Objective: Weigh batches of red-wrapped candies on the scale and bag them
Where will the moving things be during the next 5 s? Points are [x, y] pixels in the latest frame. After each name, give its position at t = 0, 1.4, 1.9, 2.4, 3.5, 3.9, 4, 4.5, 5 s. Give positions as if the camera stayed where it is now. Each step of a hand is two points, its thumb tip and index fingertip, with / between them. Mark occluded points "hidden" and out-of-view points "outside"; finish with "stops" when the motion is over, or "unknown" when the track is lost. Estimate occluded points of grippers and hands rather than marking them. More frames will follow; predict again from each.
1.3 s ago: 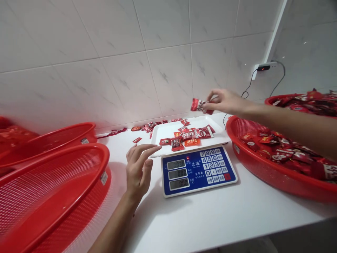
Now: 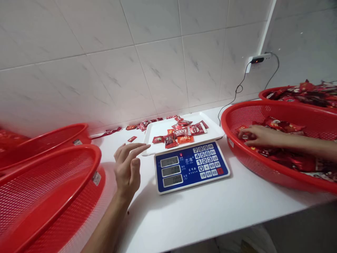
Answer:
pair of dark red candies: hidden hidden hidden [255, 144] [206, 111] [206, 111] [206, 111] [241, 108] hidden

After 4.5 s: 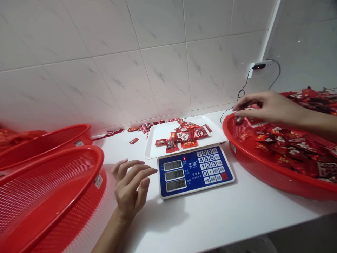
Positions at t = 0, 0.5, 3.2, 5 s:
batch of small red candies: [183, 136] [183, 136] [188, 133] [170, 119]
left hand: [145, 177]/[155, 175] [158, 160]/[161, 154] [195, 145]/[189, 129] [178, 120]/[180, 111]
right hand: [234, 114]/[233, 115] [249, 131]/[248, 130] [178, 122]/[177, 119] [267, 152]/[253, 145]

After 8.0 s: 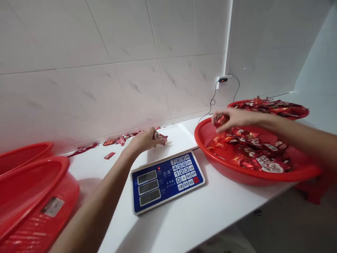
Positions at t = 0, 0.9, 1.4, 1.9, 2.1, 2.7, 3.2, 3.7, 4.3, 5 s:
handful of red candy packets: [221, 120] [159, 139] [164, 145] stops
orange-red wrapped candy: hidden hidden hidden hidden hidden [212, 148] [192, 115] [174, 134] [177, 132] [171, 140]
left hand: [166, 138]/[157, 137] [136, 122]/[133, 123] [132, 120]/[130, 122] [138, 121]/[135, 123] [138, 121]/[135, 124] [141, 124]/[138, 126] [141, 124]/[138, 126] [147, 128]/[144, 131] stops
right hand: [214, 132]/[213, 125] [160, 129]/[156, 124] [205, 130]/[202, 131] [214, 154]/[210, 144] [215, 152]/[213, 148] [215, 158]/[211, 154] [193, 128]/[196, 126] [163, 128]/[166, 128] [175, 123]/[172, 124] [172, 132]/[165, 124]

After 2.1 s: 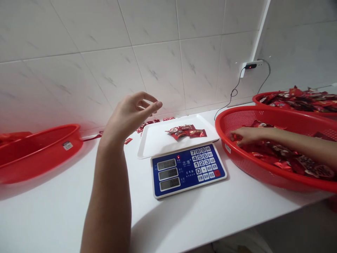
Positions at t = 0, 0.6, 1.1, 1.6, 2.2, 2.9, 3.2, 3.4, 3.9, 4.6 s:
orange-red wrapped candy: hidden [236, 141] [221, 102] [196, 122] [200, 120] [194, 128] stops
left hand: [163, 104]/[158, 108] [165, 107]/[160, 110] [164, 108]/[160, 111] [170, 113]/[166, 116] [168, 113]/[164, 115] [167, 113]/[163, 115] [167, 111]/[163, 113] [167, 111]/[162, 114] [164, 110]/[159, 112] [166, 110]/[160, 112]
right hand: [237, 146]/[235, 141] [238, 152]/[234, 148] [218, 117]/[220, 116] [183, 115]/[185, 116] [195, 112]/[192, 112] [193, 120]/[185, 111] [226, 111]/[219, 110] [230, 140]/[227, 132] [242, 129]/[246, 129] [248, 107]/[254, 107]

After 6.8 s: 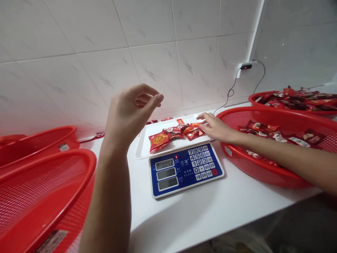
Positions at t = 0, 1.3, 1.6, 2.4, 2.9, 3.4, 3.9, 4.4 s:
long red and gold packet: hidden [247, 139] [215, 104] [210, 113] [207, 119] [246, 124] [242, 146] [242, 146]
batch of mixed red candy packets: [179, 134] [179, 134] [179, 134] [179, 134] [179, 134] [179, 134] [182, 126] [183, 128]
left hand: [163, 98]/[161, 101] [157, 101]/[156, 105] [152, 99]/[152, 104] [153, 99]/[153, 102] [159, 101]/[159, 104] [178, 126]/[168, 113] [191, 141]/[183, 118] [191, 137]/[188, 122]
right hand: [200, 124]/[196, 122] [241, 132]/[240, 124] [213, 98]/[213, 96] [215, 108]/[218, 104] [209, 113]/[215, 112] [238, 112]/[237, 115] [190, 141]/[176, 128] [191, 135]/[184, 135]

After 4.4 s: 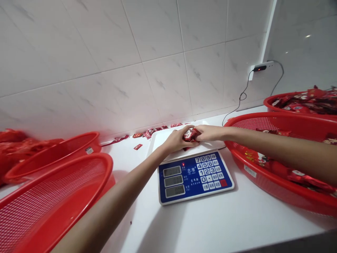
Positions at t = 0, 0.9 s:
batch of mixed red candy packets: [191, 136] [192, 119]
left hand: [199, 144]/[196, 129] [201, 121]/[199, 121]
right hand: [198, 142]/[192, 142] [248, 164]/[239, 150]

